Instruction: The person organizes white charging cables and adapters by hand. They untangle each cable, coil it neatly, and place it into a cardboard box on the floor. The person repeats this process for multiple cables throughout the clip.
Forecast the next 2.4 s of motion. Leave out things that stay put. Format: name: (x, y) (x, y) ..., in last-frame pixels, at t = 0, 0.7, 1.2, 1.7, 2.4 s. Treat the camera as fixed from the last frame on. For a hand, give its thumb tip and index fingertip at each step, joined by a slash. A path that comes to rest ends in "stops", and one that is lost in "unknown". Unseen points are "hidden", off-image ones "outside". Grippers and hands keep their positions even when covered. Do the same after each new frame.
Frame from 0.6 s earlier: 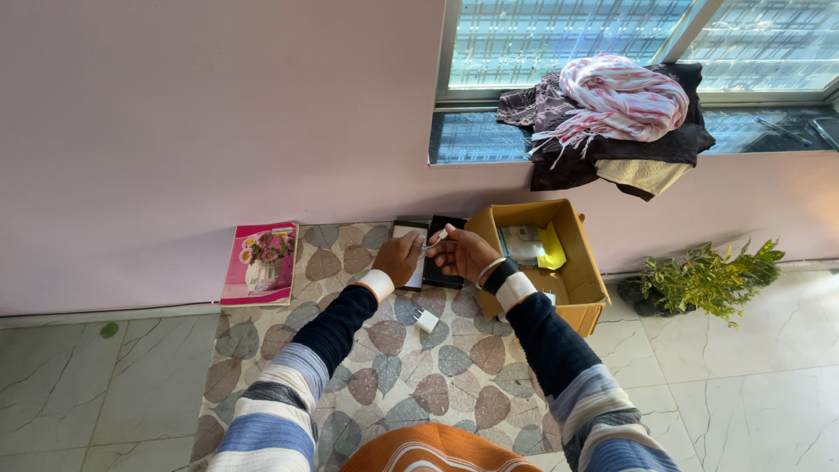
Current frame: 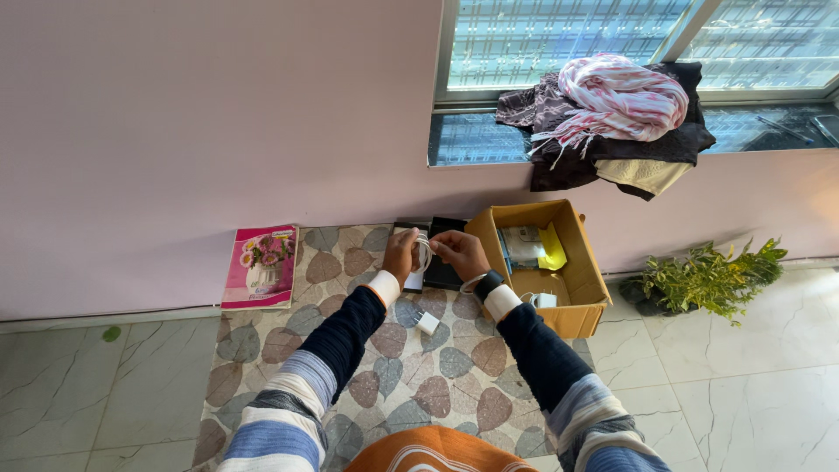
left hand: (414, 229)/(411, 246) (416, 226)/(425, 240) stops

